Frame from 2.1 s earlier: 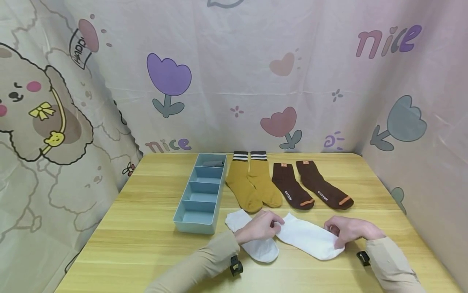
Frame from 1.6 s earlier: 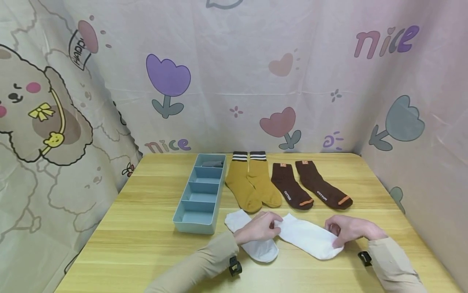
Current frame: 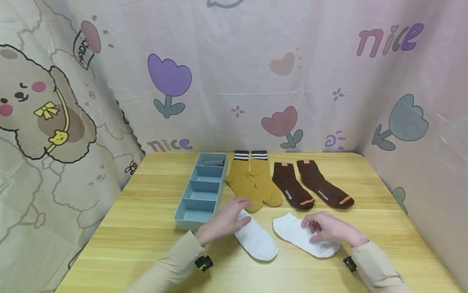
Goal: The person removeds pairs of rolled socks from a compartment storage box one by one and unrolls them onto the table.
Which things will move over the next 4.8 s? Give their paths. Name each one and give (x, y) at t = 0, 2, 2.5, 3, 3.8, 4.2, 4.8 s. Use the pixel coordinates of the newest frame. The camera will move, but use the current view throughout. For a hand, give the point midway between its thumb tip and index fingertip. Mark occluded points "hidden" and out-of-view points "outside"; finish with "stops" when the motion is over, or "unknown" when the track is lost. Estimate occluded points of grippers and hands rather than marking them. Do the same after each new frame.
gray ankle sock: (214, 163) hidden hidden (208, 171) (213, 164) (235, 175) (265, 197)
blue compartment storage box: (203, 191) (204, 206) (204, 206) (204, 205) (203, 204) (198, 197) (197, 195)
left hand: (247, 213) (181, 206) (181, 206) (181, 205) (180, 201) (184, 188) (259, 192)

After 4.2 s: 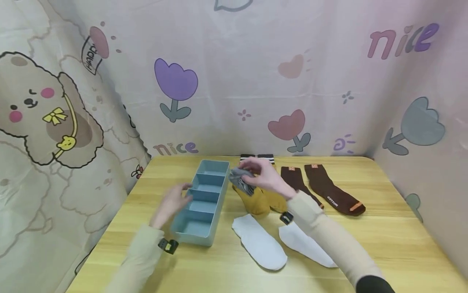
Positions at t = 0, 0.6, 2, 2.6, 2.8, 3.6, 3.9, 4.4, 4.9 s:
gray ankle sock: (242, 181) (272, 203) (285, 217) (295, 221) (305, 220) (337, 236) stops
white ankle sock: (304, 245) (304, 245) (304, 245) (304, 245) (304, 245) (318, 247) (310, 245) (294, 230) (294, 233)
left hand: (190, 193) (266, 198) (276, 211) (287, 219) (298, 223) (314, 242) (300, 239) (327, 254) (339, 265)
right hand: (236, 173) (272, 201) (287, 209) (293, 209) (303, 208) (331, 223) (331, 224) (328, 224) (325, 216)

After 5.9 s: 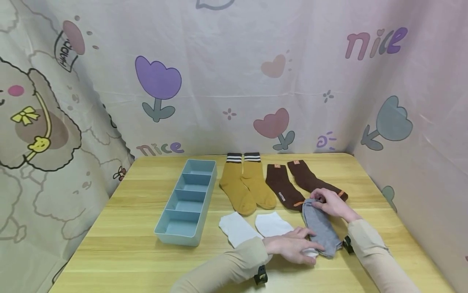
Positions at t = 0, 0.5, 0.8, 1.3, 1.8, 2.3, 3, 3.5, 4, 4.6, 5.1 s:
gray ankle sock: (322, 230) (323, 229) (323, 229) (323, 228) (327, 233) (331, 234) (331, 209) (326, 211) (322, 226) (324, 214) (329, 226)
left hand: (318, 259) (318, 260) (318, 261) (317, 261) (322, 263) (323, 264) (319, 234) (298, 216) (295, 213) (298, 208) (300, 212)
right hand: (309, 203) (310, 204) (310, 201) (309, 200) (316, 207) (325, 208) (344, 190) (349, 210) (342, 232) (352, 225) (352, 229)

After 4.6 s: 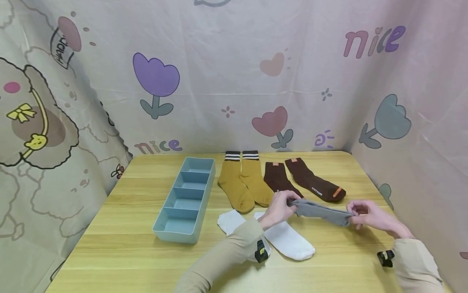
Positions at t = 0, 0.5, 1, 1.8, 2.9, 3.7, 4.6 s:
gray ankle sock: (322, 212) (326, 224) (330, 231) (329, 236) (323, 231) (326, 231) (330, 227)
left hand: (296, 206) (297, 210) (298, 212) (295, 217) (318, 248) (322, 257) (326, 242)
right hand: (349, 223) (349, 227) (346, 231) (336, 236) (321, 212) (321, 208) (328, 205)

